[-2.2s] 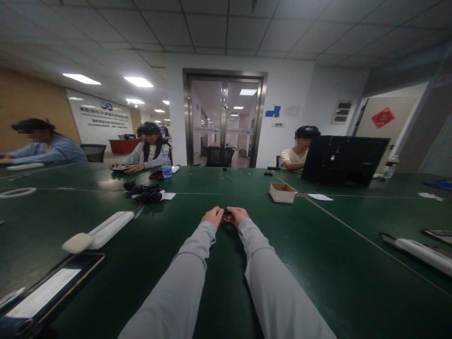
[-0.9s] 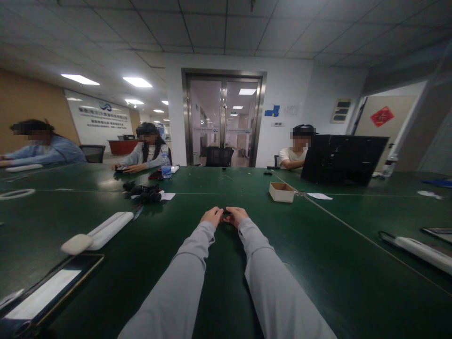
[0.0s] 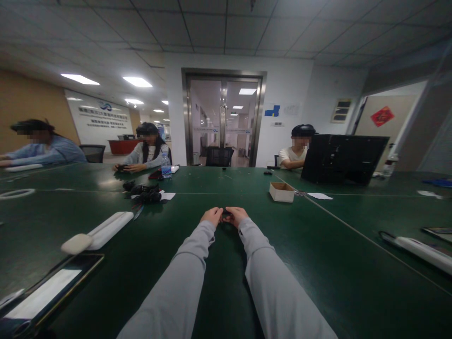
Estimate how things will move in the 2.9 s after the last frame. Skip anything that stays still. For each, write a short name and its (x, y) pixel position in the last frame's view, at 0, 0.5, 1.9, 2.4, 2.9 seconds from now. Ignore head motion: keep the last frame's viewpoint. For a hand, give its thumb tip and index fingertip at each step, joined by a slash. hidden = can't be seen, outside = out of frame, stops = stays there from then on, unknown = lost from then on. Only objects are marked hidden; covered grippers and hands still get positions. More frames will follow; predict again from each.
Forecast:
small black mount with metal tip: (223, 214) (223, 214) (217, 206) (220, 213) (219, 216)
left hand: (222, 209)/(222, 217) (221, 208)/(222, 217) (220, 207)/(219, 207) (225, 214)/(223, 213) (226, 221)/(225, 216)
right hand: (225, 207)/(226, 209) (226, 208)/(226, 210) (220, 210)/(224, 208) (222, 214)/(223, 209) (220, 215)/(226, 211)

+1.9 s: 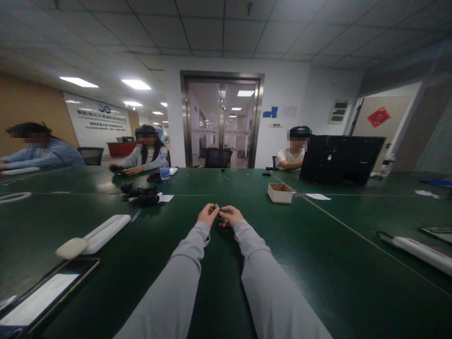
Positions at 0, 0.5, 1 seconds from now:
small black mount with metal tip: (215, 208) (218, 215) (217, 218)
left hand: (218, 209)/(217, 208) (223, 216)/(221, 214) (224, 223)/(223, 218)

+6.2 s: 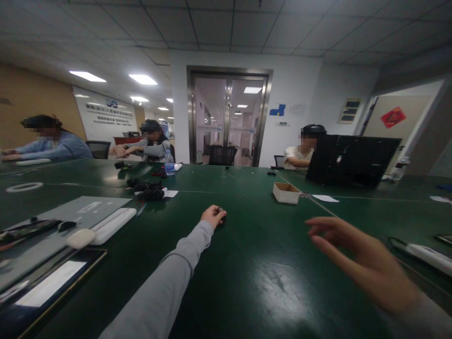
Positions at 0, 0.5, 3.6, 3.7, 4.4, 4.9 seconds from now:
small black mount with metal tip: (220, 214) (214, 204) (167, 252) (169, 251) (179, 241) (210, 211)
small black plastic base: hidden (222, 206) hidden hidden (227, 231) (218, 218)
left hand: (227, 211)/(222, 211) (221, 199)/(219, 201) unknown

